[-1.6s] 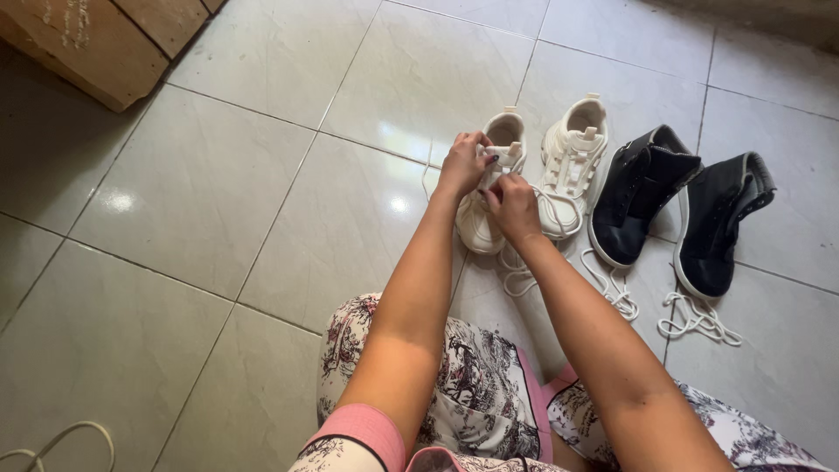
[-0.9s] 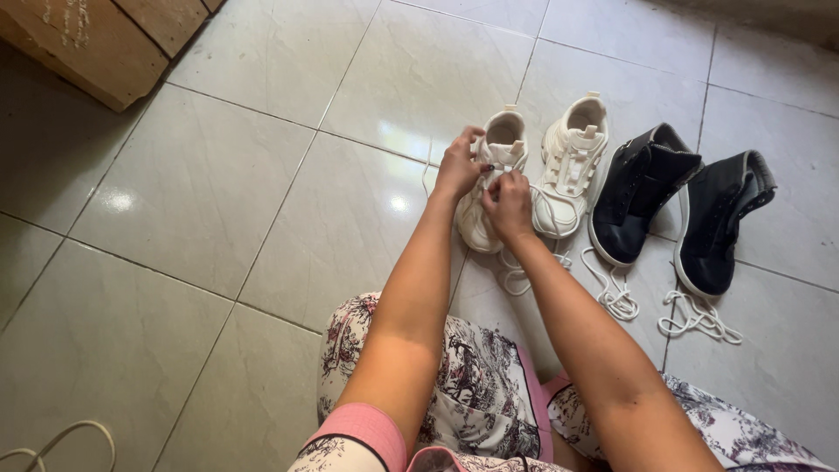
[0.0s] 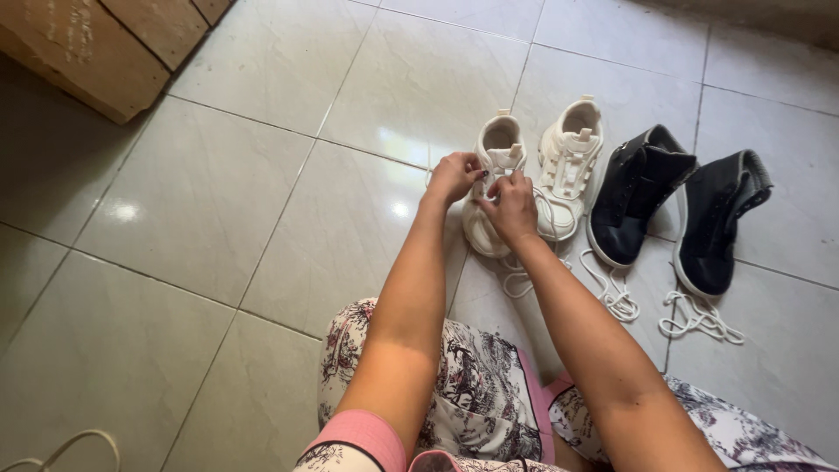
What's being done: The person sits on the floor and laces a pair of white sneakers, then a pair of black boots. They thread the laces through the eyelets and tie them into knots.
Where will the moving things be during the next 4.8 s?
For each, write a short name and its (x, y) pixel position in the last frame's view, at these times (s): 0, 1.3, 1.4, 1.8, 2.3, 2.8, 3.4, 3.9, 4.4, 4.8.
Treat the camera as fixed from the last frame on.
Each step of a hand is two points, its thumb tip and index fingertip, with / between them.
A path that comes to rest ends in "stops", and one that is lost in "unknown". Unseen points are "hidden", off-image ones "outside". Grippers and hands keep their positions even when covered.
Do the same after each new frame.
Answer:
left hand: (483, 173)/(479, 168) (479, 182)/(478, 183) (479, 183)/(478, 182) (481, 184)/(480, 179) (481, 185)/(482, 179) (487, 183)/(476, 193) (490, 185)/(484, 192) (484, 189)/(477, 195) (485, 185)/(477, 190) (501, 173)/(490, 170)
right hand: (480, 204)/(493, 198) (488, 208)/(491, 200) (494, 213)/(491, 206) (487, 194)/(494, 190) (477, 215)/(495, 204) (499, 213)/(508, 213) (490, 203)/(506, 197) (484, 243)/(490, 231) (482, 221)/(486, 218) (541, 184)/(542, 176)

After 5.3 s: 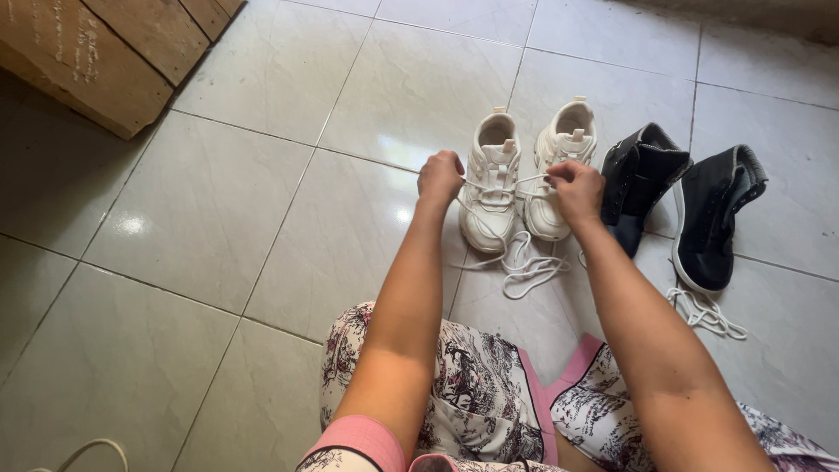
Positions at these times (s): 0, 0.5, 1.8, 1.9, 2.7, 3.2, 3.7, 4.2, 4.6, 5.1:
left hand: (458, 178)/(459, 172) (447, 171)/(457, 167) (512, 199)/(505, 186) (512, 196)/(510, 182) (500, 204)/(502, 198) (501, 174)/(509, 142) (499, 176)/(496, 142) (493, 164)/(490, 139) (502, 198)/(492, 188) (514, 202)/(498, 196)
right hand: (551, 177)/(550, 170) (559, 163)/(557, 156) (519, 190)/(519, 184) (518, 192)/(517, 184) (520, 192)/(519, 187) (514, 195)/(515, 197) (510, 217)/(510, 218) (509, 232)/(507, 230) (509, 216)/(507, 214) (515, 189)/(519, 185)

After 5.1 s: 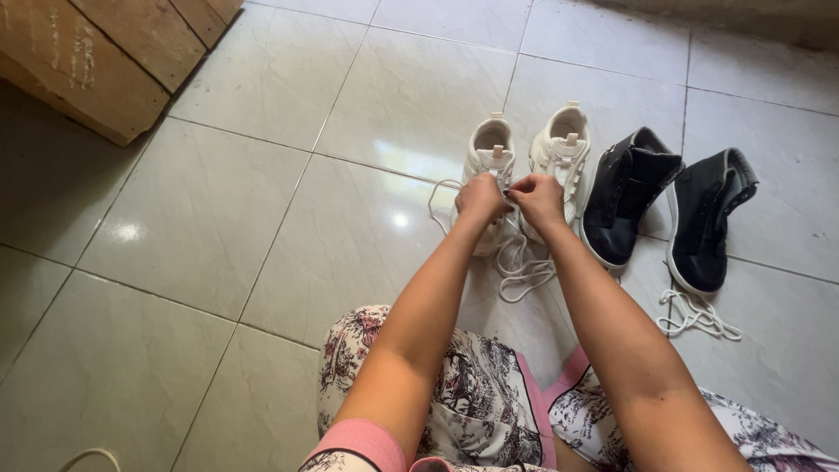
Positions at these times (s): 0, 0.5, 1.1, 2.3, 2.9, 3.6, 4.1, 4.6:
white shoelace: (505, 198) (493, 198) (504, 194) (494, 192) (504, 188) (489, 191) stops
left hand: (510, 207)/(495, 200) (462, 222)/(474, 212) (497, 192)/(498, 188) (478, 197)/(478, 183) (475, 191)/(480, 183) (482, 196)/(478, 186) (473, 191)/(467, 180) (452, 178)/(456, 176)
right hand: (511, 193)/(516, 190) (510, 190)/(513, 187) (507, 193)/(512, 188) (514, 195)/(515, 181) (584, 152)/(580, 138) (492, 203)/(492, 183) (496, 199)/(500, 185) (499, 200)/(503, 195)

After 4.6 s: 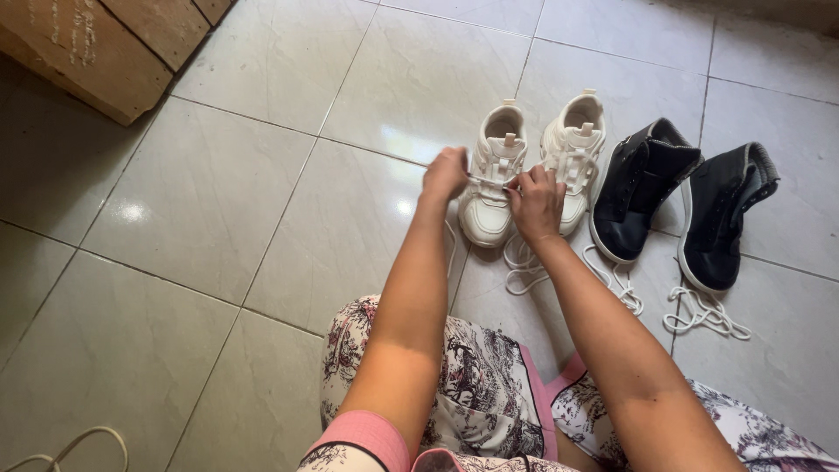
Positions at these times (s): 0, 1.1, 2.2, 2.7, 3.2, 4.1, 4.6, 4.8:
left hand: (460, 169)/(465, 167) (483, 188)/(485, 179) (479, 186)/(473, 176) (482, 187)/(474, 172) (471, 180)/(465, 169) (463, 174)/(467, 174) (455, 157)/(457, 156) (458, 160)/(459, 158)
right hand: (508, 193)/(512, 188) (509, 192)/(514, 188) (512, 196)/(517, 183) (516, 190)/(519, 186) (513, 195)/(516, 185) (508, 195)/(509, 176) (528, 192)/(533, 183) (508, 197)/(511, 190)

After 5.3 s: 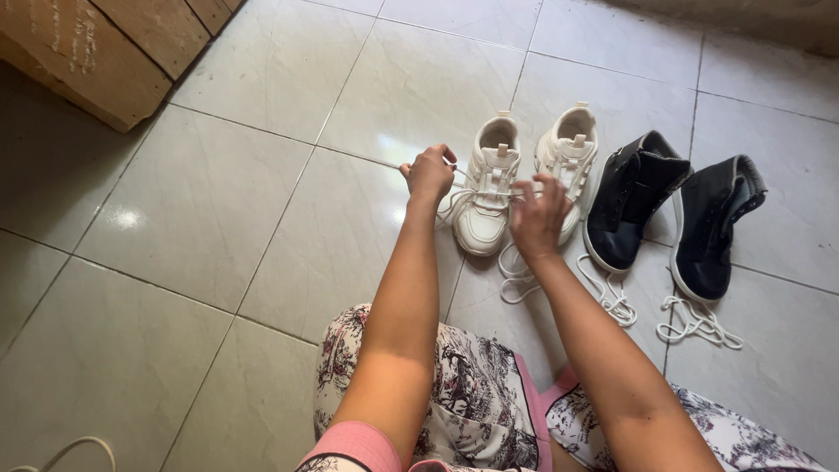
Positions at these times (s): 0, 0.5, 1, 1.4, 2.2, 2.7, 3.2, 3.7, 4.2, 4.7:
left hand: (447, 167)/(453, 163) (443, 156)/(451, 153) (420, 140)/(422, 132) (445, 160)/(451, 156) (449, 164)/(448, 162) (483, 163)/(487, 137) (479, 170)/(487, 143) (483, 172)/(486, 144) (478, 174)/(461, 169) (479, 227)/(478, 226)
right hand: (516, 201)/(520, 191) (543, 202)/(546, 188) (552, 195)/(553, 190) (515, 201)/(515, 195) (488, 208)/(492, 201) (482, 211)/(483, 205) (482, 217)/(486, 212) (484, 221)/(486, 214) (478, 213)/(484, 210) (485, 207)/(486, 207)

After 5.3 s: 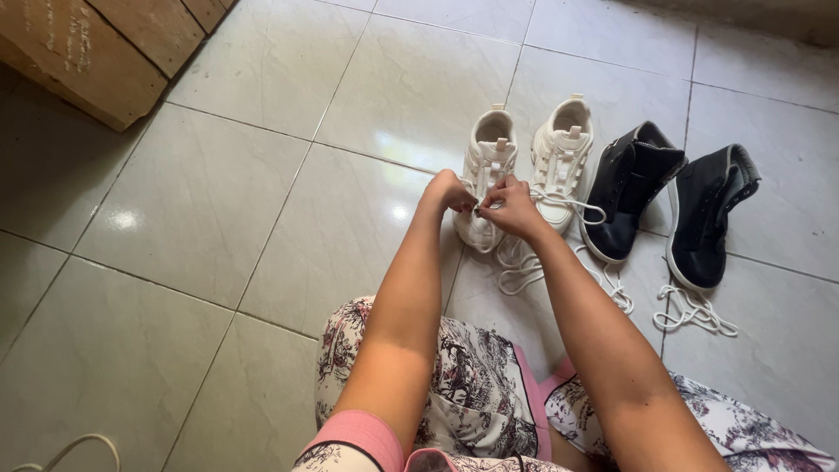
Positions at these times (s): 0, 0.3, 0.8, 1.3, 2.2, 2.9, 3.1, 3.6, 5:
white shoelace: (480, 205) (479, 204) (481, 204) (480, 208) (488, 202) (509, 198) (509, 200) (507, 202) (503, 205)
left hand: (475, 204)/(467, 204) (475, 224)/(471, 223) (475, 202)/(468, 206) (469, 233)/(474, 235) (444, 192)/(442, 189) (504, 205)/(500, 196) (503, 202)/(501, 196) (496, 215)/(494, 208) (497, 206)/(494, 200)
right hand: (483, 213)/(485, 209) (479, 200)/(485, 199) (485, 222)/(487, 215) (479, 212)/(483, 210) (509, 193)/(502, 185) (521, 200)/(519, 192) (516, 206)/(514, 195) (511, 207)/(511, 199) (499, 225)/(498, 222)

